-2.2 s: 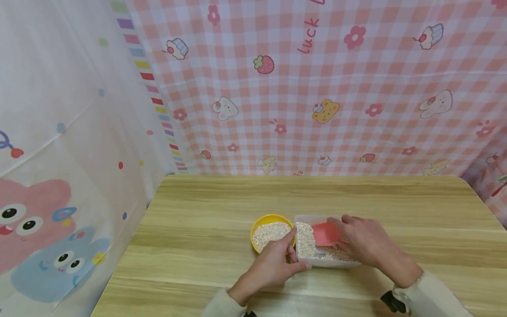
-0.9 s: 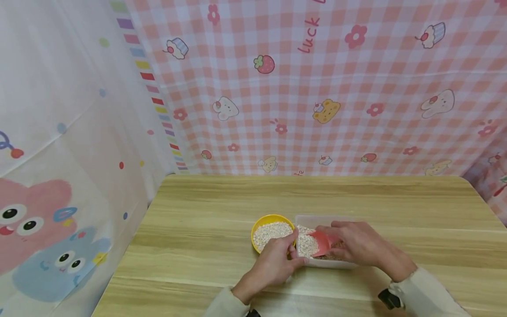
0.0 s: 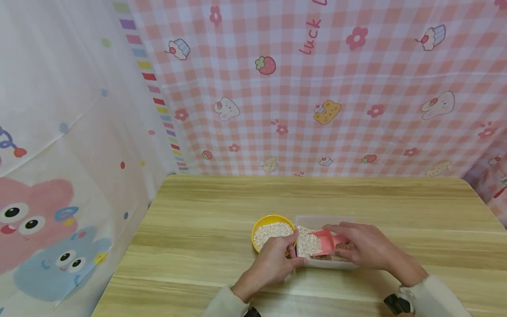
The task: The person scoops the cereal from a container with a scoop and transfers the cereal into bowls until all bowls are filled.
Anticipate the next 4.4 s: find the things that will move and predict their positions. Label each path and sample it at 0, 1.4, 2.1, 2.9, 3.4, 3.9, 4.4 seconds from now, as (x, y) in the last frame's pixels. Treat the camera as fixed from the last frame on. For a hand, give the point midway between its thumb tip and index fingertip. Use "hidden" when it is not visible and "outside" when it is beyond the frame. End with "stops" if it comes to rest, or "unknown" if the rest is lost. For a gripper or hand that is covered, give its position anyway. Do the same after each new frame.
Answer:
left hand: (299, 240) (300, 240) (300, 240) (267, 230) stops

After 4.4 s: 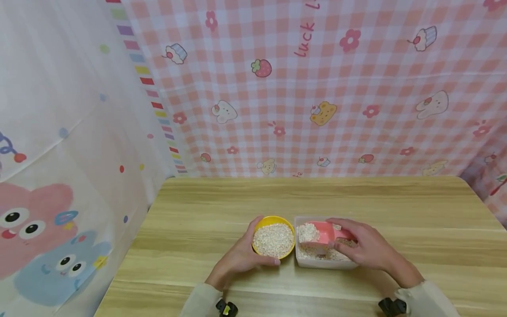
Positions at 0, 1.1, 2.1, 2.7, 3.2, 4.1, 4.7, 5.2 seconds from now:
pink plastic scoop: (321, 233) (326, 225) (314, 214) (297, 211) (290, 213) (284, 216) (288, 211) (320, 222)
right hand: (324, 228) (328, 223) (317, 211) (300, 208) (293, 210) (286, 215) (293, 211) (321, 221)

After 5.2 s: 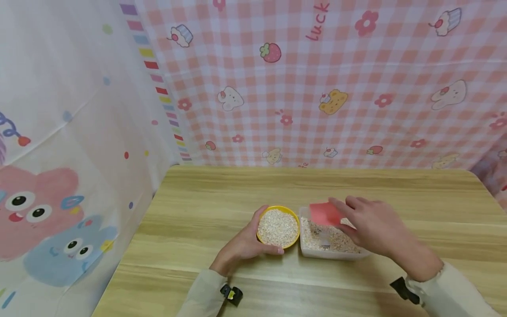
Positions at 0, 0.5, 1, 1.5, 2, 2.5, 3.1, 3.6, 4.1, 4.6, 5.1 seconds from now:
pink plastic scoop: (326, 214) (341, 231) (338, 237) (329, 239) (322, 238) (320, 233) (320, 229) (320, 229) (322, 230) (325, 229) (326, 229)
left hand: (272, 222) (273, 223) (272, 210) (303, 227) stops
right hand: (327, 213) (341, 225) (337, 233) (328, 237) (323, 236) (323, 229) (321, 226) (319, 227) (323, 226) (327, 226) (328, 226)

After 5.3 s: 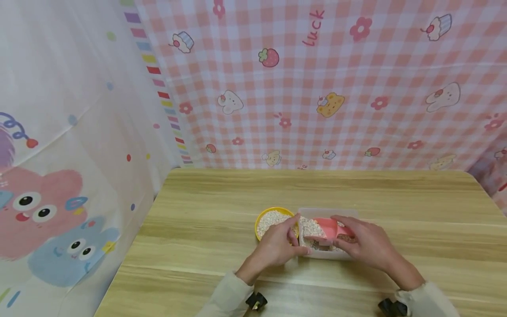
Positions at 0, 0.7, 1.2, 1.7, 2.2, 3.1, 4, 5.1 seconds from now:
pink plastic scoop: (325, 229) (325, 229) (325, 228) (326, 225) (326, 216) (301, 219) (296, 226) (306, 214)
left hand: (302, 227) (270, 217) (267, 221) (271, 224) stops
right hand: (327, 225) (327, 225) (327, 225) (328, 223) (329, 214) (303, 217) (297, 224) (308, 213)

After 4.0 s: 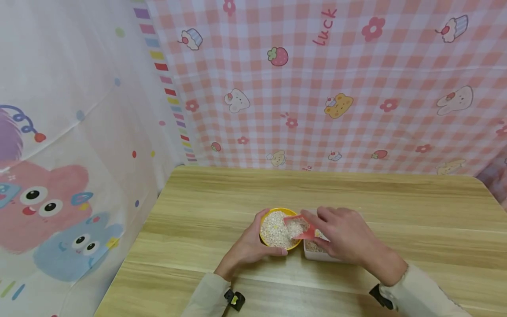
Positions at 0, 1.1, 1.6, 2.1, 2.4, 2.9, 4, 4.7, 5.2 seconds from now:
pink plastic scoop: (302, 227) (312, 216) (334, 223) (340, 233) (342, 235) (331, 238) (326, 233) stops
left hand: (276, 224) (275, 225) (274, 223) (282, 219) (293, 222) (307, 229) stops
right hand: (302, 225) (315, 215) (331, 220) (342, 230) (341, 233) (330, 237) (329, 232) (324, 225) (327, 226)

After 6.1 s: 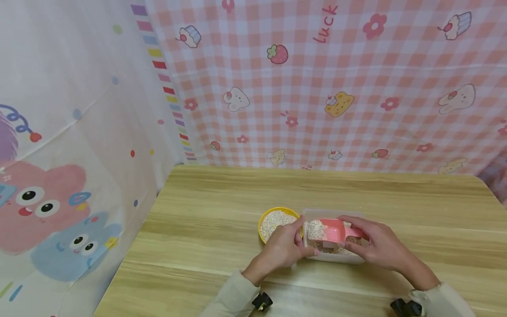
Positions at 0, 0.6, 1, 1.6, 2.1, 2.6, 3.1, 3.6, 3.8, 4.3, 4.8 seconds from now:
pink plastic scoop: (331, 231) (331, 230) (333, 230) (333, 228) (334, 224) (325, 217) (309, 219) (300, 221) (297, 222) (294, 220) (290, 218)
left hand: (307, 228) (293, 218) (276, 213) (274, 222) (276, 223) stops
right hand: (334, 228) (334, 228) (335, 227) (336, 226) (337, 223) (329, 215) (312, 217) (301, 219) (299, 220) (293, 217) (291, 214)

